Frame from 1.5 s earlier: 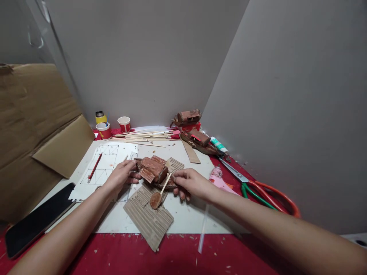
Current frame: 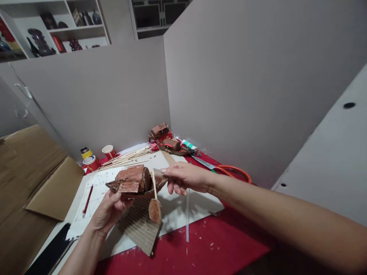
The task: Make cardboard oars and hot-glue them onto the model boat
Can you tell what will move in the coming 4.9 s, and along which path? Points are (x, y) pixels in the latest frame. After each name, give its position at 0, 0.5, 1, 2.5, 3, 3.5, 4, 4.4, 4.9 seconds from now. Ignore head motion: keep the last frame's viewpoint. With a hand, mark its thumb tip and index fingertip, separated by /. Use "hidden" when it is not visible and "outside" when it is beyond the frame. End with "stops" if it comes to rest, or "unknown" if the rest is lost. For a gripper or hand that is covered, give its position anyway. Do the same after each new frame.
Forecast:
brown cardboard model boat: (134, 182) (118, 172) (110, 171) (130, 186) (128, 180) (126, 178) (127, 179) (131, 180) (133, 181)
stick oar with cardboard blade: (155, 199) (137, 176) (128, 169) (148, 206) (148, 193) (146, 187) (147, 187) (152, 189) (155, 190)
pink hot glue gun: (193, 174) (193, 174) (193, 174) hidden (195, 177) (194, 174) (202, 166) (177, 177) (175, 177)
left hand: (125, 192)/(126, 179) (111, 183)/(110, 177) (106, 182)/(103, 176) (118, 192)/(122, 181) (118, 188)/(120, 179) (118, 187)/(118, 182) (120, 189)/(119, 179) (124, 191)/(123, 178) (127, 191)/(124, 177)
right hand: (161, 173)/(164, 184) (179, 194)/(183, 205) (184, 233)/(169, 217) (178, 175)/(175, 176) (206, 184)/(204, 181) (200, 177)/(200, 174) (192, 173)/(190, 178) (169, 183)/(164, 183) (168, 184)/(173, 190)

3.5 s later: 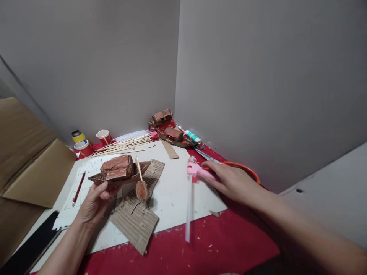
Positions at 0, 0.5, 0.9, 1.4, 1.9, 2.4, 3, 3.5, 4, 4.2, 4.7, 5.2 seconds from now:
brown cardboard model boat: (119, 170) (120, 172) (125, 173) (126, 174) (127, 174) (127, 173) (122, 173) (133, 184) (133, 184) (131, 184) (140, 193) (140, 193)
stick oar with cardboard blade: (141, 181) (143, 181) (148, 184) (151, 185) (151, 186) (151, 185) (146, 183) (154, 203) (151, 199) stops
pink hot glue gun: (196, 170) (211, 163) (180, 175) (177, 174) (177, 175) (178, 178) (191, 170) hidden hidden hidden (190, 164) (190, 164)
left hand: (109, 181)/(109, 174) (111, 183)/(111, 171) (116, 186)/(115, 170) (119, 186)/(117, 168) (119, 185)/(117, 168) (119, 185)/(117, 168) (113, 184)/(114, 169) (120, 192)/(126, 176) (124, 193)/(127, 178) (122, 193)/(122, 175) (120, 184)/(118, 173) (148, 174)/(147, 178)
right hand: (203, 174)/(202, 170) (198, 172)/(193, 176) (170, 183)/(163, 180) (169, 182)/(172, 188) (169, 183)/(162, 179) (170, 185)/(168, 187) (191, 176)/(197, 174) (165, 172)/(157, 168) (154, 174)/(153, 179) (152, 176)/(151, 181) stops

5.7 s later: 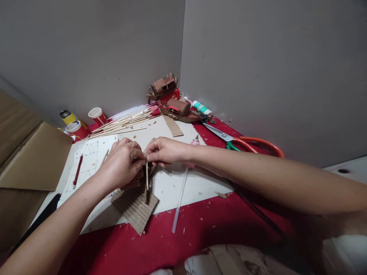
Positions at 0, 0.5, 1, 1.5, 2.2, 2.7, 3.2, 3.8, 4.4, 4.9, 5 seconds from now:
left hand: (145, 160)/(145, 165) (145, 160)/(145, 165) (145, 159)/(145, 166) (145, 160)/(145, 166) (148, 167)/(143, 164) (149, 166)/(145, 167) (149, 165)/(144, 168) (147, 164)/(144, 169) (148, 156)/(141, 151) (111, 161)/(110, 157) (108, 162)/(108, 159)

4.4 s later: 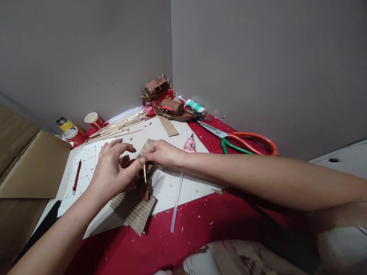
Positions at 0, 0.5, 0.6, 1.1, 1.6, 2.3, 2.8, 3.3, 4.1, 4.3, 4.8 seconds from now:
stick oar with cardboard blade: (145, 183) (145, 183) (145, 183) (145, 183) (145, 183) (144, 183) (142, 183) (144, 181) (147, 198) (139, 193) (141, 197)
pink hot glue gun: (190, 144) (190, 144) (190, 144) (190, 144) (190, 144) (190, 144) (190, 144) (190, 144) (190, 144) (191, 156) (200, 153)
left hand: (143, 159)/(136, 154) (107, 166)/(107, 162) (104, 167)/(105, 163) (136, 165)/(137, 163) (139, 164)/(140, 166) (140, 162)/(141, 168) (140, 162)/(140, 161) (122, 175)/(123, 169) (150, 188)/(149, 189) (140, 194)/(139, 194) (144, 196)/(143, 199)
right hand: (144, 159)/(148, 163) (145, 160)/(148, 165) (145, 160)/(148, 165) (143, 161)/(146, 165) (144, 161)/(146, 165) (142, 160)/(145, 164) (142, 160)/(147, 166) (144, 159)/(146, 163) (161, 166)/(158, 165) (191, 163)/(191, 154) (207, 157)/(205, 149)

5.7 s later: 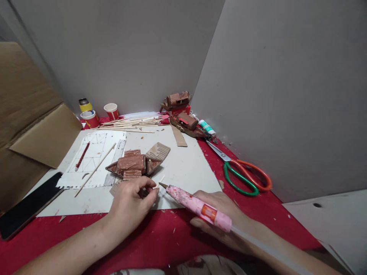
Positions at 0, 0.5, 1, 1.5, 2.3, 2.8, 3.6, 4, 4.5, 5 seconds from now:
stick oar with cardboard blade: (158, 186) (157, 185) (157, 185) (152, 199) (148, 195) (158, 190) (152, 180) stops
pink hot glue gun: (198, 206) (199, 208) (198, 208) (210, 174) (197, 182) stops
left hand: (154, 188)/(157, 191) (154, 189)/(156, 192) (155, 189)/(157, 192) (157, 189)/(154, 190) (150, 187)/(147, 191) (157, 181)/(156, 185) (149, 155)/(148, 159) (149, 159)/(150, 162) (149, 159)/(150, 165) (150, 158)/(150, 165)
right hand: (189, 217)/(195, 215) (188, 217)/(198, 216) (189, 215)/(198, 216) (204, 182)/(208, 185) (158, 164)/(157, 166) (159, 166)/(165, 169) (155, 157)/(158, 159) (155, 156)/(156, 158) stops

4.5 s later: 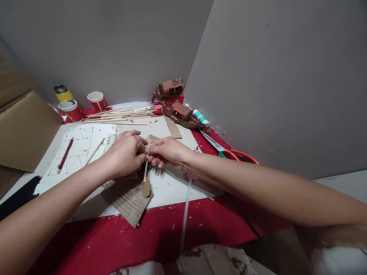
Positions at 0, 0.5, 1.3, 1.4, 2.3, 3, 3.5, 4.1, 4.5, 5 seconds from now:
brown cardboard model boat: (125, 164) (125, 164) (125, 164) (125, 164) (125, 164) (125, 164) (122, 162) (121, 153) (116, 119) (144, 142)
stick oar with cardboard blade: (146, 179) (147, 179) (143, 179) (144, 179) (143, 179) (142, 177) (141, 178) (140, 169) (144, 150) (192, 181)
left hand: (144, 155)/(144, 162) (144, 154)/(145, 162) (144, 154)/(142, 163) (144, 154)/(143, 163) (143, 153)/(142, 162) (140, 143)/(139, 144) (94, 149)/(95, 152) (85, 149)/(91, 147) (89, 135)/(100, 130) (97, 151)/(106, 133)

